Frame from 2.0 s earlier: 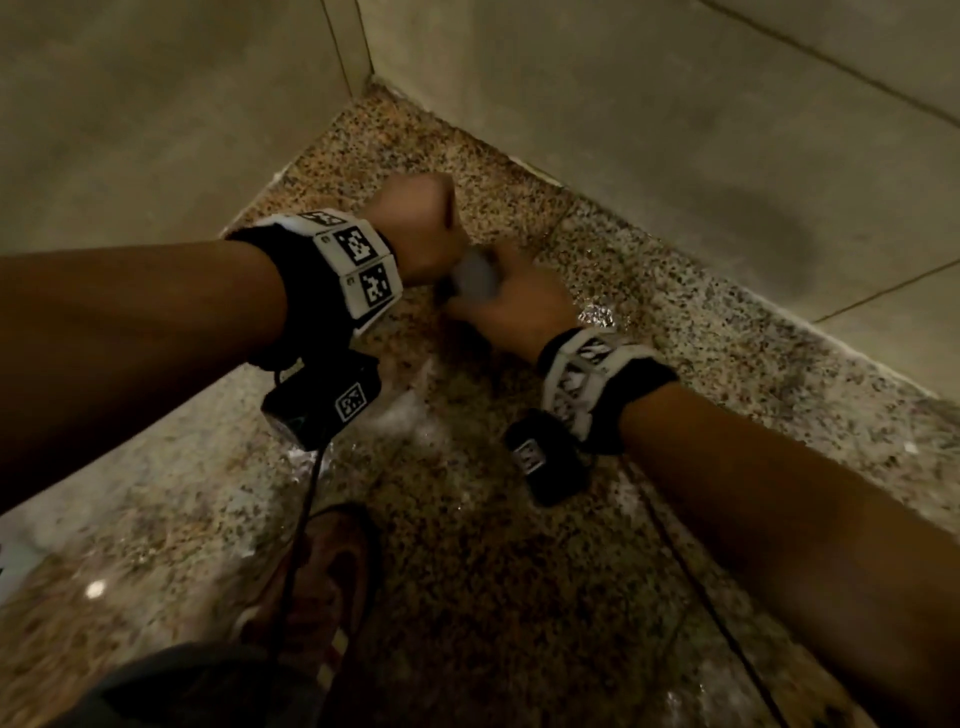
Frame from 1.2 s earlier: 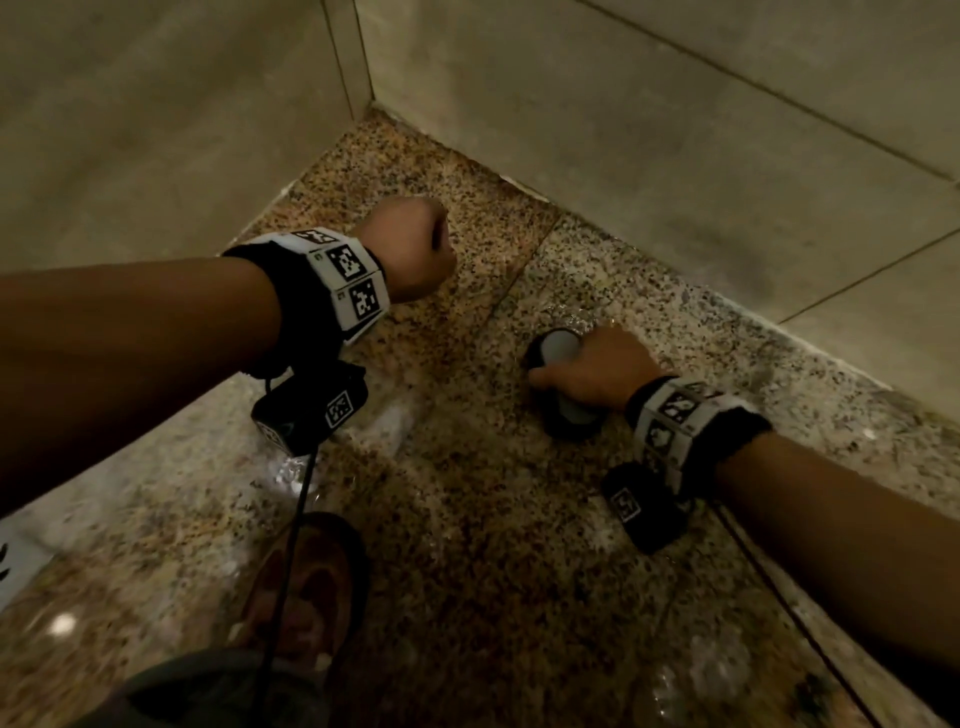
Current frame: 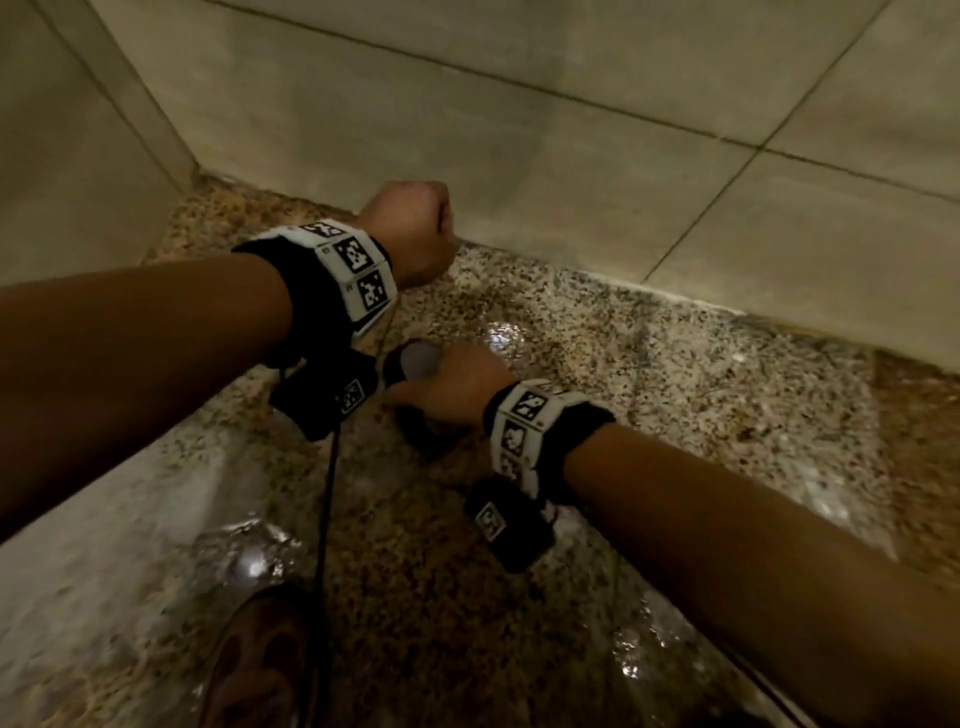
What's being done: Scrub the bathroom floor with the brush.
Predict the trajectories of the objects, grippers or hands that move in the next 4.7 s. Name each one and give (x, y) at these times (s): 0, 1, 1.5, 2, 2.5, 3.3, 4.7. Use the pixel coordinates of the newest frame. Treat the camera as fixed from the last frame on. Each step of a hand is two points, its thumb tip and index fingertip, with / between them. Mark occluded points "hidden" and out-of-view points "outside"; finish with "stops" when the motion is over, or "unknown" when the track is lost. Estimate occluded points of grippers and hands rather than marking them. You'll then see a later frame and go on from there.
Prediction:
black and gray scrub brush: (425, 389) (650, 348) (743, 331) (714, 310) (847, 355) (757, 333) (859, 394)
left hand: (446, 219)/(444, 227) (610, 240)/(584, 231) (701, 292)/(690, 275) (726, 283)/(720, 252) (743, 279)/(734, 261) (686, 303)/(675, 291) (702, 290)/(709, 281)
right hand: (391, 388)/(437, 406) (543, 279)/(545, 261) (729, 319)/(748, 307) (693, 315)/(717, 294) (832, 363)/(860, 325) (750, 335)/(767, 322) (823, 393)/(836, 399)

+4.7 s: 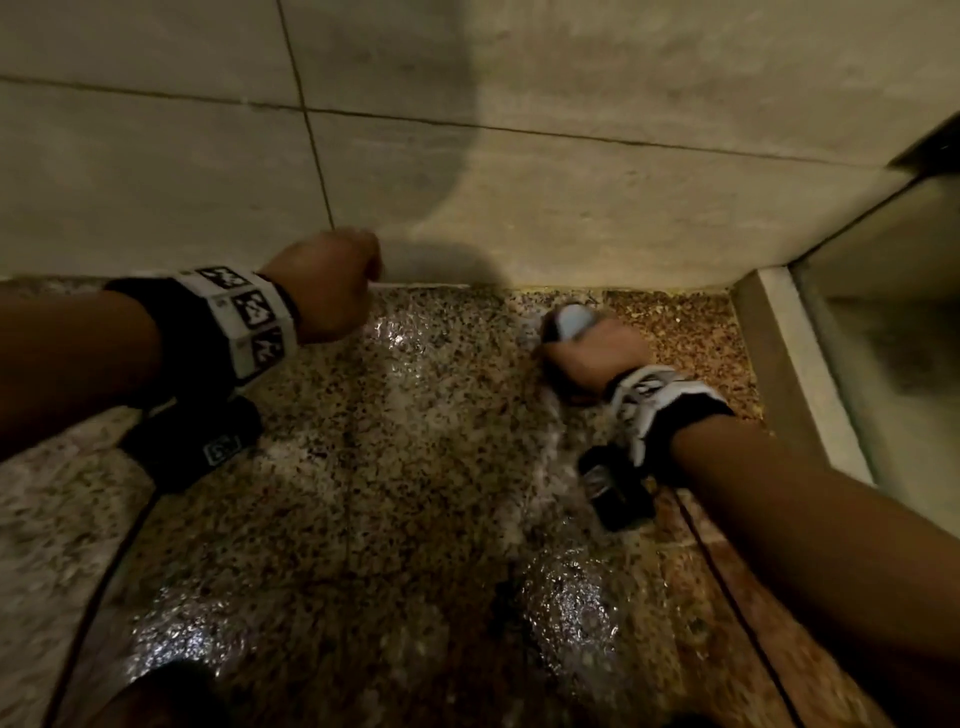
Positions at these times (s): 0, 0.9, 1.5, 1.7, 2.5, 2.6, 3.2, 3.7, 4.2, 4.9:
black and gray scrub brush: (571, 345) (486, 392) (567, 373) (472, 477) (426, 489) (416, 425) (393, 484) (418, 502) (465, 426) (517, 370)
left hand: (363, 281)/(377, 268) (386, 295)/(395, 279) (445, 394)/(461, 344) (481, 499)/(491, 426) (423, 515)/(399, 488) (414, 455)/(405, 427) (383, 516)/(365, 484) (410, 535)/(414, 496) (472, 453)/(473, 407) (514, 402)/(515, 366)
right hand: (535, 355)/(560, 354) (466, 410)/(493, 374) (544, 391)/(571, 355) (462, 499)/(477, 479) (421, 521)/(443, 493) (397, 462)/(424, 441) (395, 514)/(408, 480) (419, 533)/(439, 502) (460, 458)/(469, 420) (523, 400)/(530, 378)

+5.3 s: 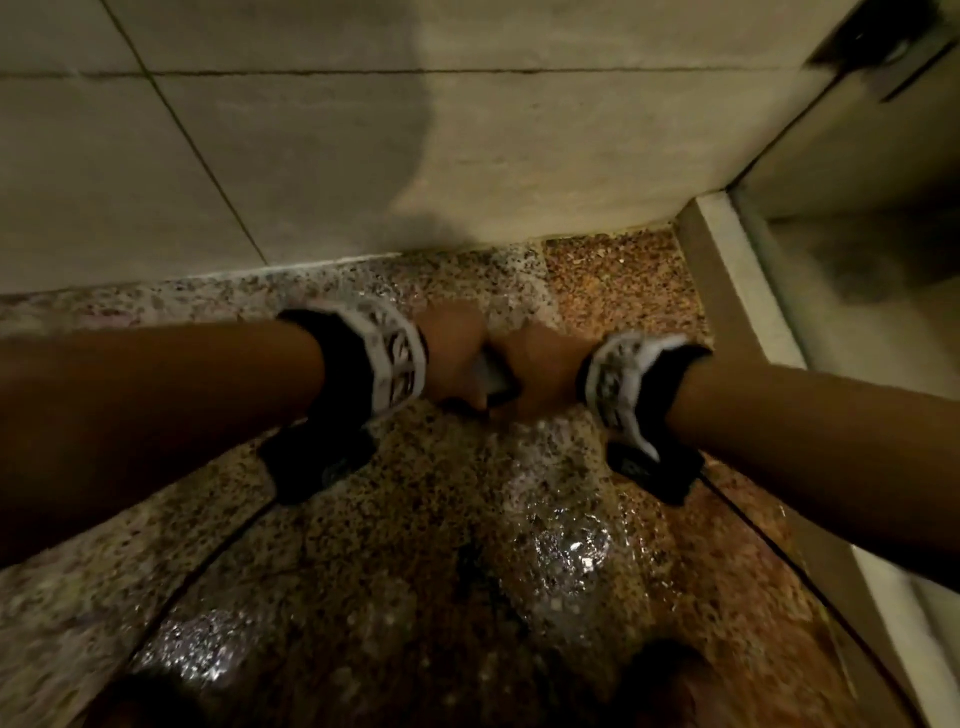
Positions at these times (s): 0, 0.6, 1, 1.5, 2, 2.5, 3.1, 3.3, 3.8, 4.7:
black and gray scrub brush: (495, 377) (535, 337) (516, 314) (480, 360) (470, 476) (515, 468) (573, 394) (550, 469) (528, 386) (505, 319)
left hand: (488, 403)/(476, 373) (540, 359)/(525, 322) (523, 330)/(512, 302) (488, 383)/(480, 360) (465, 510)/(482, 455) (518, 503)/(523, 451) (582, 430)/(571, 390) (552, 519)/(532, 475) (535, 417)/(518, 376) (515, 327)/(501, 315)
right hand: (486, 409)/(482, 375) (524, 363)/(527, 323) (505, 339)/(510, 296) (474, 375)/(477, 349) (482, 499)/(484, 467) (513, 500)/(521, 469) (566, 425)/(571, 401) (560, 509)/(555, 473) (531, 416)/(538, 387) (511, 340)/(511, 305)

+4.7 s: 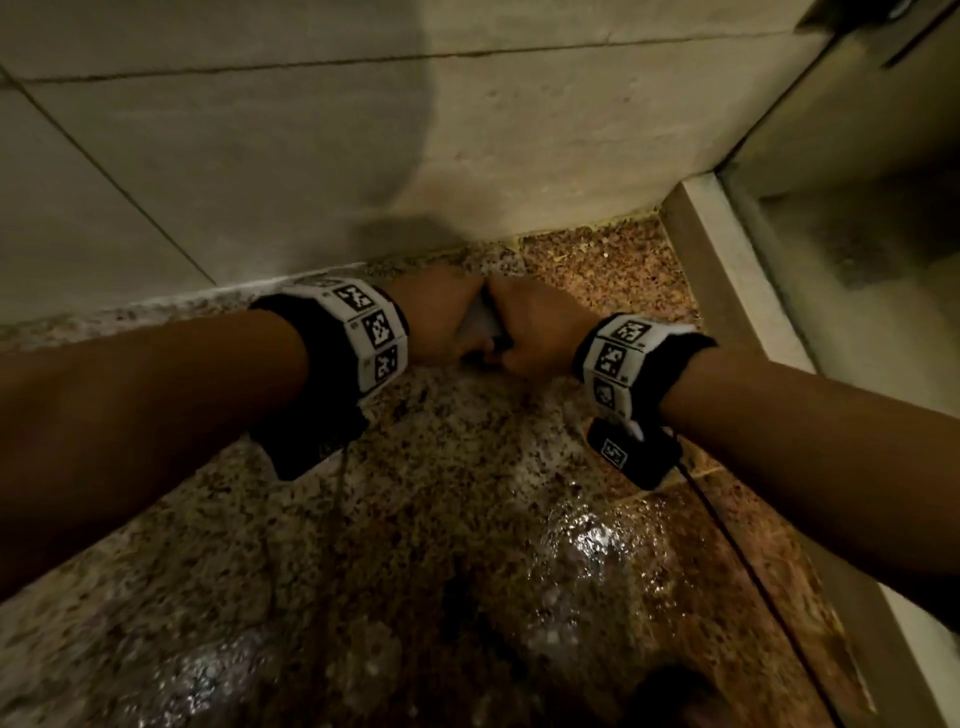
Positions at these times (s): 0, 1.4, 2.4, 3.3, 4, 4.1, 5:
black and gray scrub brush: (480, 329) (359, 397) (397, 454) (292, 491) (305, 496) (293, 450) (326, 344)
left hand: (490, 337)/(476, 324) (388, 404)/(364, 368) (404, 481)/(384, 465) (290, 502)/(252, 477) (295, 542)/(289, 498) (294, 487)/(306, 438) (334, 365)/(316, 341)
right hand: (489, 351)/(487, 312) (375, 412)/(401, 411) (400, 489)/(397, 450) (307, 514)/(313, 466) (309, 533)/(335, 492) (292, 479)/(307, 438) (317, 389)/(326, 314)

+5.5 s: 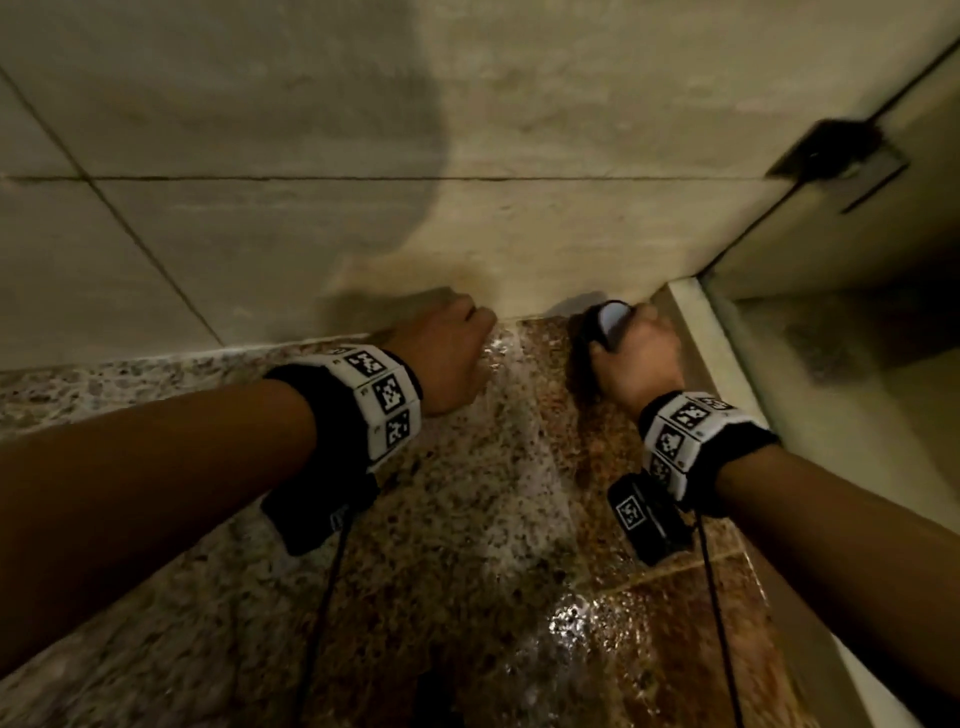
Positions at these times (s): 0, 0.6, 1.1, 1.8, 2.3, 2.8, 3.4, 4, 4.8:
black and gray scrub brush: (606, 335) (588, 328) (602, 333) (571, 414) (602, 386) (614, 333) (632, 382) (643, 380) (626, 317)
left hand: (493, 365)/(487, 325) (541, 351)/(556, 317) (575, 362)/(602, 318) (576, 386)/(593, 338) (587, 443)/(590, 373) (591, 378)/(604, 335) (625, 388)/(633, 350) (599, 380)/(607, 345) (610, 380)/(619, 354)
right hand: (590, 343)/(626, 324) (571, 336)/(592, 317) (594, 336)/(609, 324) (572, 421)/(567, 394) (589, 405)/(596, 378) (610, 347)/(617, 314) (630, 391)/(649, 380) (645, 392)/(663, 378) (626, 316)/(638, 297)

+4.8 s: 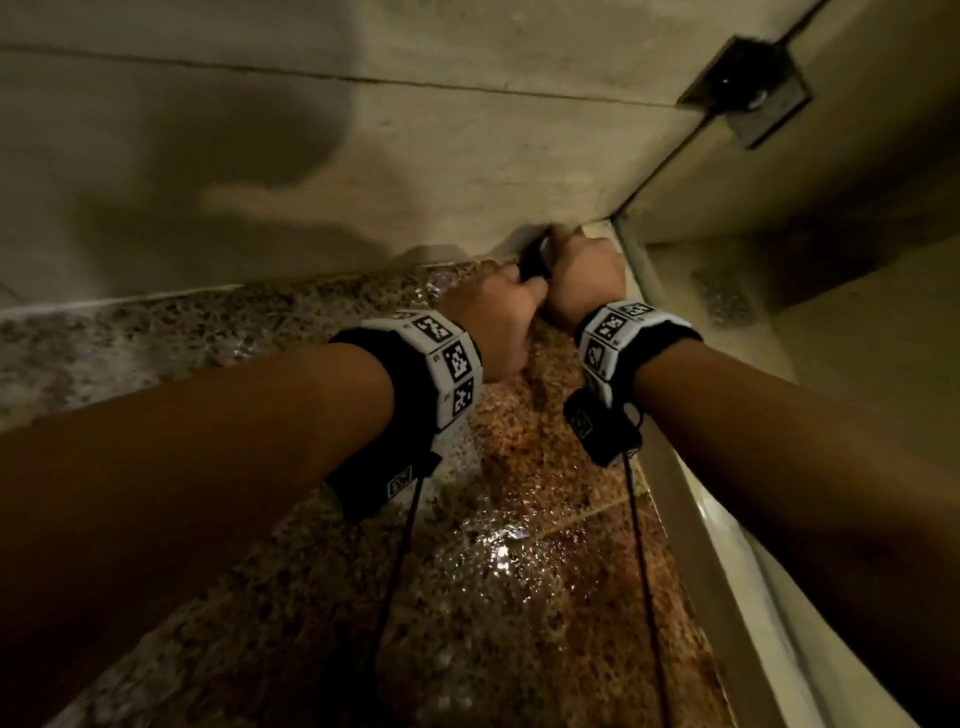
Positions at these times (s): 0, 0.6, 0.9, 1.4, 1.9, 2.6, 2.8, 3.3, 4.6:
black and gray scrub brush: (540, 263) (532, 358) (540, 359) (432, 411) (559, 267) (389, 356) (473, 279) (361, 290) (48, 405)
left hand: (521, 331)/(531, 303) (518, 332)/(518, 299) (452, 327)/(460, 295) (445, 326)/(458, 296) (406, 273)/(419, 248) (372, 281)/(362, 267) (328, 254)/(313, 245) (227, 195)/(189, 221) outside
right hand: (540, 262)/(553, 241) (511, 371)/(537, 334) (524, 355)/(542, 324) (439, 429)/(442, 370) (544, 278)/(571, 274) (380, 376)/(394, 340) (452, 283)/(483, 275) (341, 310)/(353, 265) (55, 424)/(65, 371)

